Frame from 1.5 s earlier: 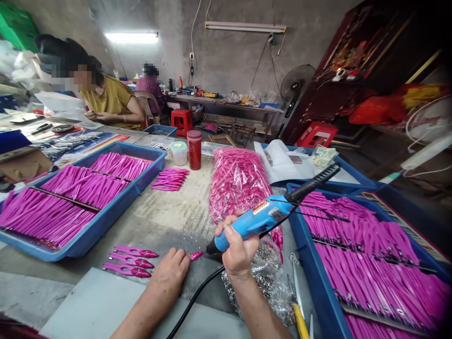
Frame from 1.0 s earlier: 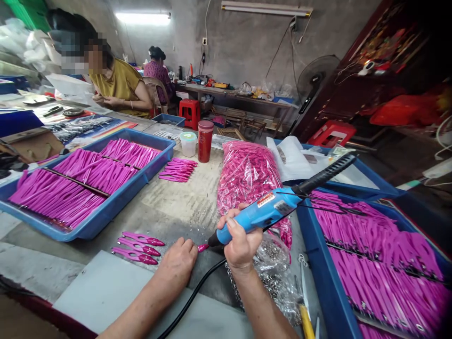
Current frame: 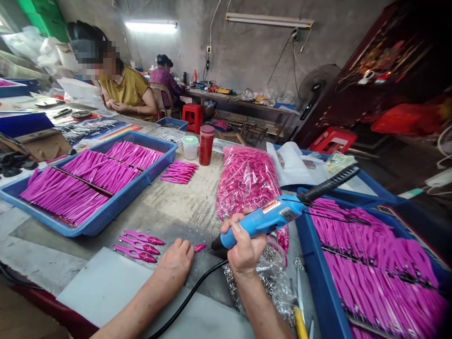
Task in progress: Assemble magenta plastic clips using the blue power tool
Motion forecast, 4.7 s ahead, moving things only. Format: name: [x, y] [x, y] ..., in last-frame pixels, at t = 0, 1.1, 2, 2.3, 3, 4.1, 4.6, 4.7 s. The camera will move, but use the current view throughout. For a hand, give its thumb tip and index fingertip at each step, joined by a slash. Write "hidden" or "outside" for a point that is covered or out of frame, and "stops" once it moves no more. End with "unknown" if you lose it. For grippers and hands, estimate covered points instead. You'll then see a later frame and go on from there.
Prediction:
blue electric screwdriver: [263, 219] [239, 214] [222, 210] [207, 198] [242, 216] [282, 247] stops
left hand: [185, 255]/[190, 258] [190, 251]/[192, 258] [190, 252]/[194, 259] [190, 253]/[196, 259] [189, 250]/[193, 258] [201, 247]/[198, 254] [204, 248]/[204, 253] [203, 248]/[204, 252]
right hand: [236, 222]/[246, 214] [215, 218]/[226, 210] [200, 218]/[211, 210] [189, 217]/[196, 212] [216, 221]/[228, 214] [264, 242]/[268, 236] stops

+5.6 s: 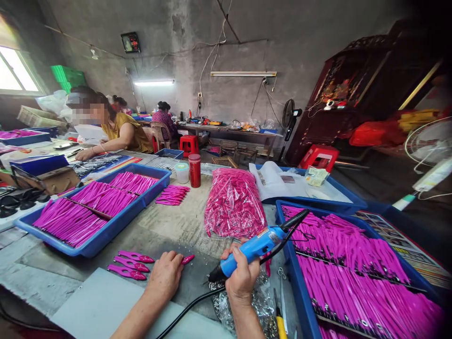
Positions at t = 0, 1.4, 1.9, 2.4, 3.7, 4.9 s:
blue electric screwdriver: [253, 250] [254, 249] [254, 249] [254, 248] [227, 221] [204, 211]
magenta plastic clip: [186, 260] [192, 263] [190, 254] [193, 257] [195, 258] [196, 260]
left hand: [180, 262]/[182, 266] [187, 265]/[187, 274] [187, 257]/[186, 267] [189, 259]/[189, 268] [190, 262]/[191, 270] [191, 262]/[194, 269]
right hand: [236, 247]/[244, 243] [237, 246]/[245, 242] [238, 246]/[245, 243] [238, 246]/[246, 240] [207, 224]/[218, 219] [189, 224]/[195, 220]

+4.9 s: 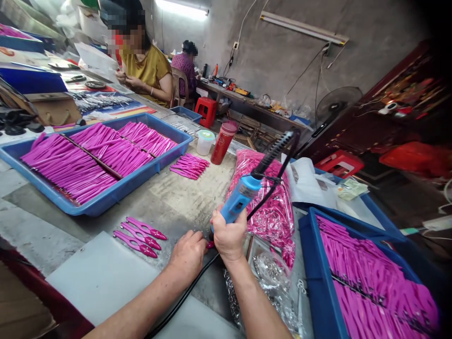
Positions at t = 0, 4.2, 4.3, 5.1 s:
blue electric screwdriver: [238, 201] hidden [300, 261] [302, 261]
magenta plastic clip: [208, 245] [125, 243] stops
left hand: [204, 246]/[204, 252] [190, 252]/[194, 252] [188, 252]/[194, 253] [198, 246]/[195, 252]

